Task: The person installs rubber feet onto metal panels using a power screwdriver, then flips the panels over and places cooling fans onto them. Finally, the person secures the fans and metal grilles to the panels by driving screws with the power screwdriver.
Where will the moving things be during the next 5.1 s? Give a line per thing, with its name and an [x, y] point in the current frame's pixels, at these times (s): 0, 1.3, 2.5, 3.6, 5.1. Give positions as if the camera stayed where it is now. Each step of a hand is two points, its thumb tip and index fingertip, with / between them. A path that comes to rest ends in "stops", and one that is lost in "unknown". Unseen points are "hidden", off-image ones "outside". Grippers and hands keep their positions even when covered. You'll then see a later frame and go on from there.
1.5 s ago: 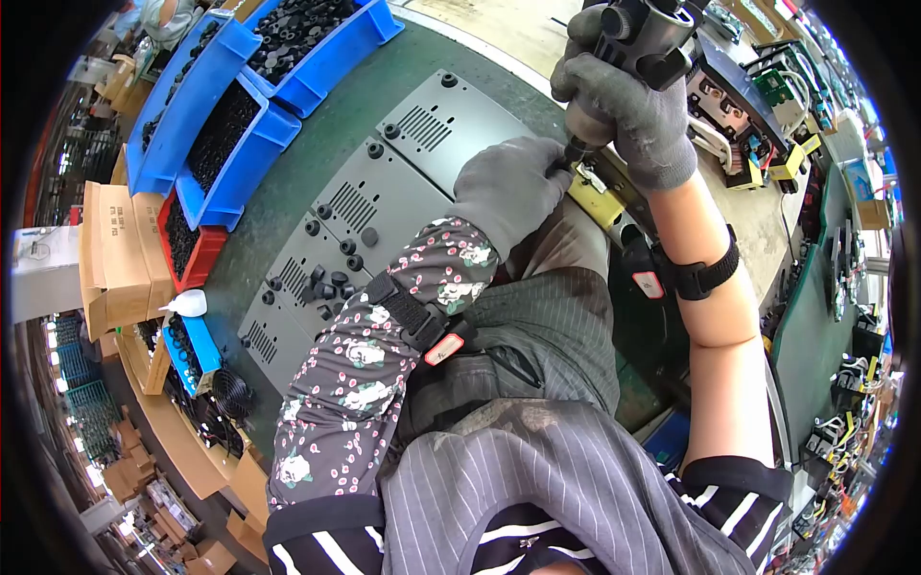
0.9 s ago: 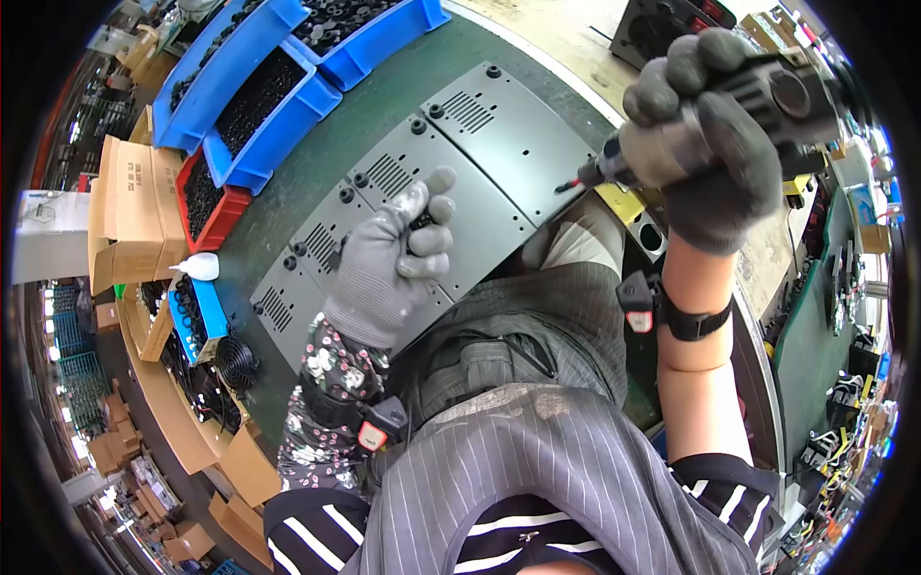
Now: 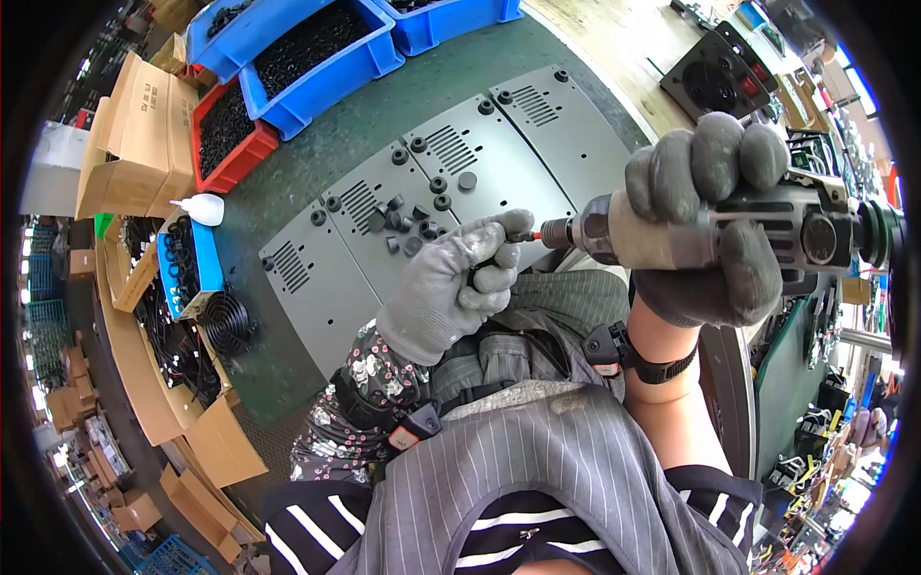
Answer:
pneumatic power screwdriver: [719, 230] [757, 225] [688, 119] [660, 188] [722, 225]
black rubber foot: [466, 181] [484, 163] [587, 206] hidden [590, 212]
left hand: [481, 227]/[521, 219] [487, 176]/[479, 158] [592, 208]/[585, 201] [427, 221]/[453, 238] [478, 248]/[474, 228]
right hand: [745, 229]/[756, 157] [782, 220]/[773, 166] [633, 133]/[636, 86] [717, 203]/[700, 73] [750, 225]/[740, 152]

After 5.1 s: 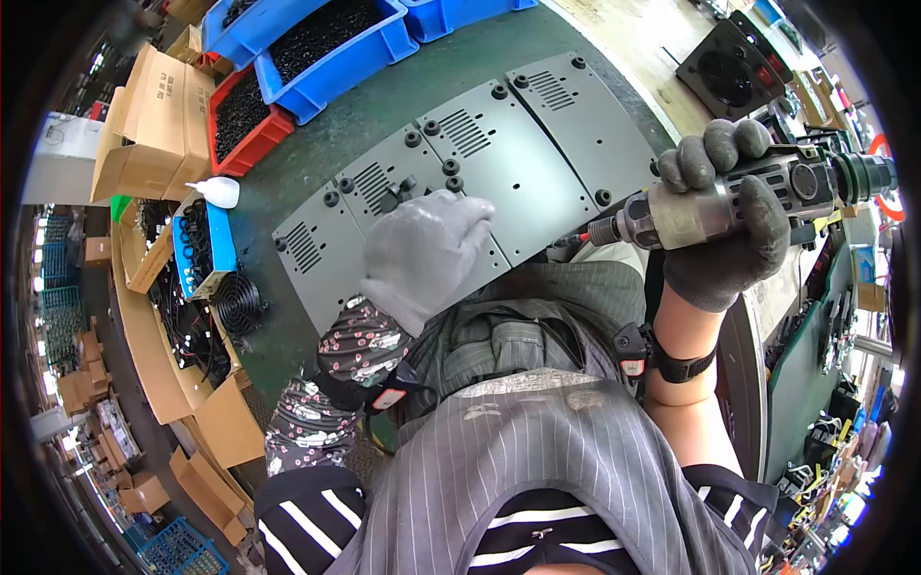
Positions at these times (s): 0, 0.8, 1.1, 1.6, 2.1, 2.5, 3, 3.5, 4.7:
pneumatic power screwdriver: [734, 204] [737, 158] [693, 118] [693, 106] [706, 167] [643, 189] [692, 203] [716, 210] [575, 148]
black rubber foot: hidden hidden hidden hidden hidden hidden hidden [457, 214] [516, 246]
left hand: [487, 228]/[484, 210] [588, 217]/[585, 198] [594, 212]/[586, 198] [520, 144]/[534, 136] [437, 194]/[463, 230] [445, 209]/[456, 244] [485, 229]/[499, 244] [454, 224]/[459, 200] [513, 251]/[508, 229]
right hand: [762, 203]/[750, 130] [717, 148]/[720, 98] [624, 139]/[635, 91] [629, 119]/[641, 85] [747, 169]/[723, 57] [723, 193]/[698, 67] [745, 207]/[730, 114] [740, 214]/[736, 121] [500, 199]/[501, 136]

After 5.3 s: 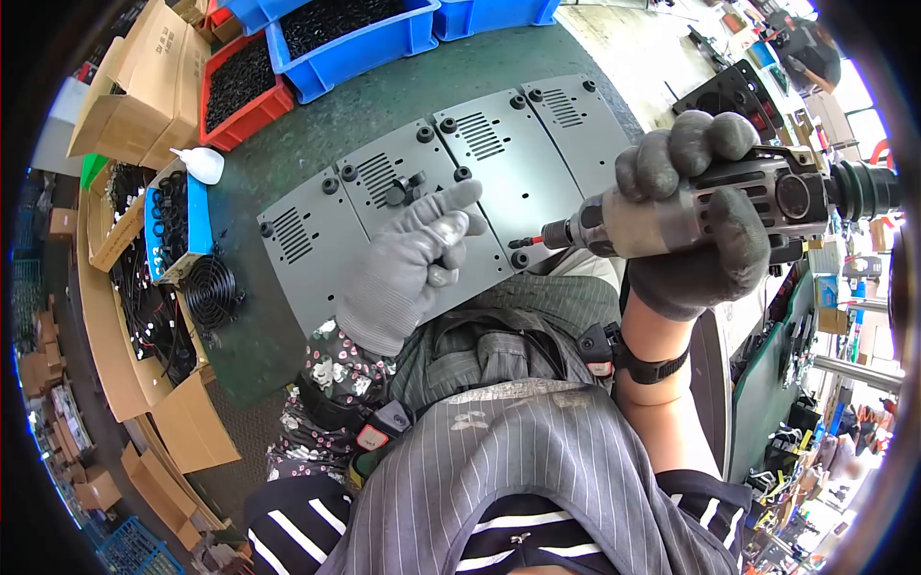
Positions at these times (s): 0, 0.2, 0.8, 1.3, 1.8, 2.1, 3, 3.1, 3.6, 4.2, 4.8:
pneumatic power screwdriver: [705, 208] [710, 201] [713, 210] [710, 212] [706, 233] [653, 218] [691, 209] [697, 207] [702, 204] [687, 220] [706, 237]
black rubber foot: hidden [463, 191] [463, 191] [465, 191] [500, 270] stops
left hand: [452, 209]/[476, 199] [462, 219]/[479, 210] [487, 238]/[517, 243] [472, 201]/[455, 185] [499, 280]/[493, 264] [504, 274]/[489, 260] [393, 189]/[418, 178] [397, 192]/[429, 189] [433, 214]/[464, 211] [468, 222]/[499, 269] [476, 217]/[503, 253]
right hand: [731, 214]/[719, 117] [748, 206]/[741, 113] [756, 225]/[740, 158] [736, 201]/[723, 157] [684, 236]/[687, 174] [576, 223]/[615, 153] [643, 206]/[652, 128] [676, 216]/[672, 121] [734, 214]/[718, 105] [710, 246]/[710, 128] [750, 255]/[752, 182]

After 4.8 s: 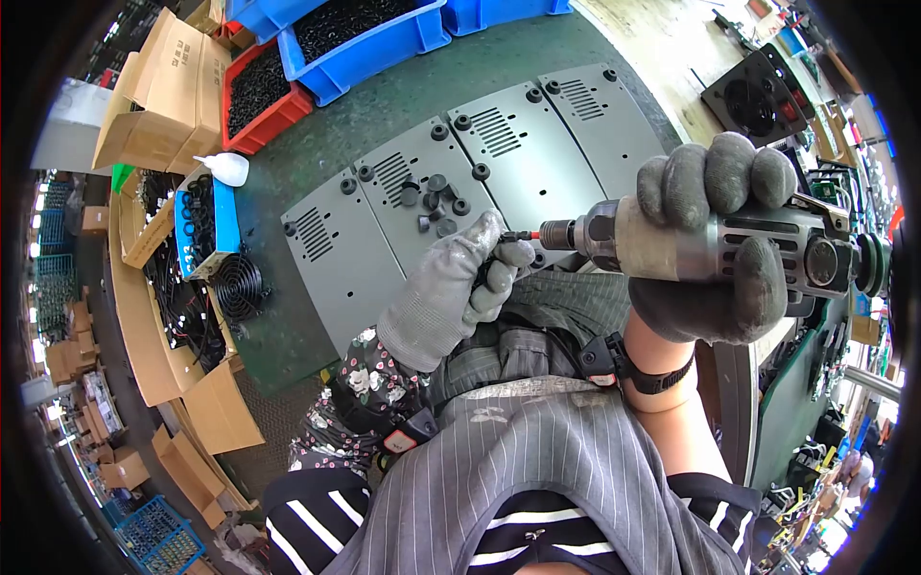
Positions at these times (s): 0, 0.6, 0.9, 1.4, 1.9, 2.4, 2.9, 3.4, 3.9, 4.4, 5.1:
pneumatic power screwdriver: [712, 244] [727, 225] [719, 242] [563, 291] [405, 279] [436, 256] [581, 198] [548, 196] [543, 253] [565, 281] [614, 229]
black rubber foot: [481, 171] [477, 166] [475, 164] [429, 317] [430, 313] stops
left hand: [484, 217]/[512, 253] [524, 200]/[504, 186] [480, 177]/[463, 163] [426, 330]/[424, 303] [433, 318]/[424, 299] [385, 272]/[402, 257] [381, 238]/[412, 222] [387, 241]/[427, 238] [398, 241]/[443, 253] [412, 247]/[457, 263] [403, 206]/[401, 189]
right hand: [763, 268]/[768, 179] [768, 217]/[755, 167] [745, 243]/[735, 175] [519, 301]/[529, 207] [356, 306]/[348, 291] [375, 293]/[354, 219] [598, 200]/[562, 75] [603, 195]/[566, 41] [599, 267]/[589, 88] [609, 313]/[625, 160] [656, 224]/[641, 106]

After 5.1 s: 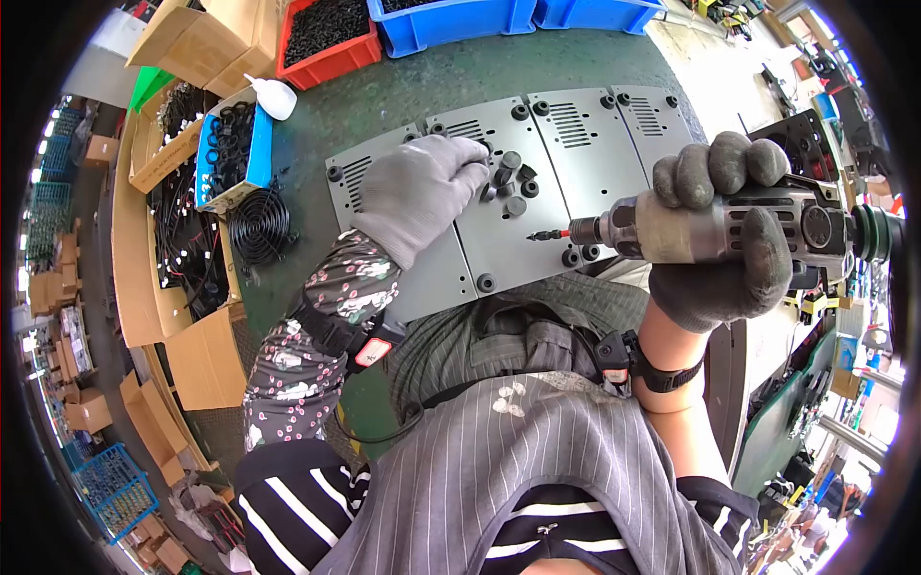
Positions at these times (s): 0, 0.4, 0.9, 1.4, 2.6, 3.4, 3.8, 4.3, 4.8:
pneumatic power screwdriver: [727, 230] [684, 238] [554, 254] [506, 248] [718, 187] [668, 194] [689, 230] [738, 227] [714, 244]
black rubber foot: [485, 152] [442, 253] [461, 293] hidden [463, 292] stops
black rubber foot: hidden hidden hidden hidden hidden hidden hidden [489, 188] [413, 249]
left hand: [477, 172]/[474, 156] [447, 274]/[443, 252] [464, 303]/[457, 280] [463, 304]/[448, 283] [448, 188]/[487, 212] [454, 198]/[496, 195] [466, 198]/[518, 205] [488, 190]/[480, 166] [414, 261]/[410, 237]
right hand: [764, 232]/[759, 146] [703, 247]/[692, 154] [475, 274]/[501, 202] [419, 292]/[432, 228] [772, 197]/[748, 87] [720, 207]/[705, 83] [731, 254]/[731, 138] [786, 233]/[775, 149] [744, 242]/[731, 149]

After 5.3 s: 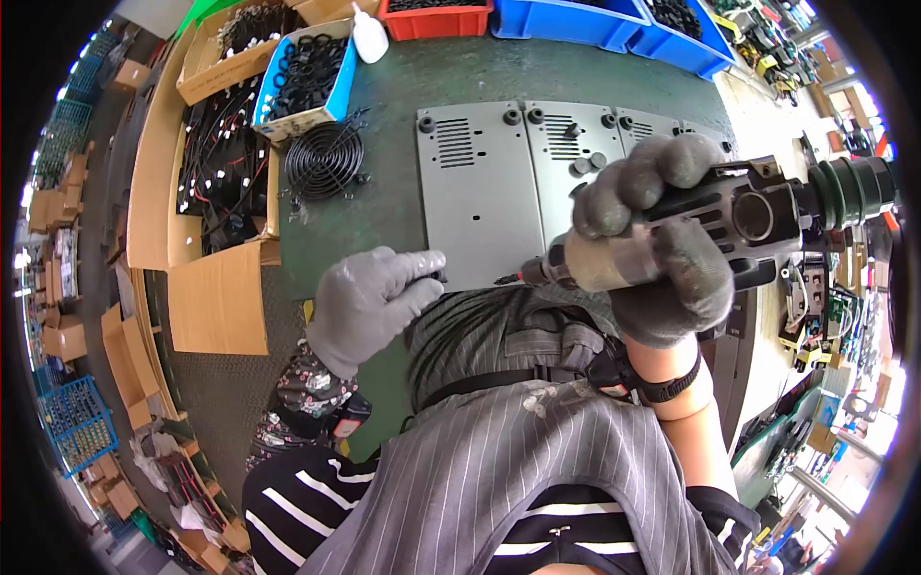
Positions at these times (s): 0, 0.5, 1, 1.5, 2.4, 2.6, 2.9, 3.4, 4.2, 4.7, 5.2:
pneumatic power screwdriver: [698, 233] [525, 198] [479, 177] [768, 259] [764, 277] [762, 282] [763, 283] [775, 295] [773, 333] [758, 304] [761, 305]
gray vented metal panel: [643, 129] [643, 129] [643, 129] [643, 129] [643, 129] [643, 129] [643, 129] [643, 129] [643, 129] [643, 129] [750, 218]
gray vented metal panel: [573, 180] [573, 180] [573, 180] [573, 180] [573, 180] [573, 180] [573, 180] [573, 180] [573, 180] [573, 180] [573, 201]
black rubber foot: [437, 276] [450, 281] [446, 281] [443, 282] [443, 282] [443, 282] [443, 282] [443, 282] [443, 282] [443, 282] [412, 295]
bunch of black rubber feet: [587, 170] [587, 170] [587, 170] [587, 170] [587, 170] [595, 183] [598, 173] outside hidden hidden hidden
left hand: [434, 286]/[433, 265] [445, 290]/[438, 268] [447, 286]/[428, 277] [470, 50]/[474, 53] [614, 203]/[586, 121] [627, 232]/[620, 162] [624, 187]/[617, 162] outside [528, 171]/[537, 164] [501, 308]/[495, 293] [528, 301]/[528, 293]
right hand: [683, 246]/[679, 158] [386, 268]/[417, 192] [387, 268]/[397, 230] [752, 290]/[739, 224] [766, 283]/[750, 244] [765, 288]/[751, 249] [765, 291]/[753, 253] [779, 293]/[769, 266] [766, 312]/[775, 309] [756, 302]/[789, 295] [688, 272]/[679, 262]

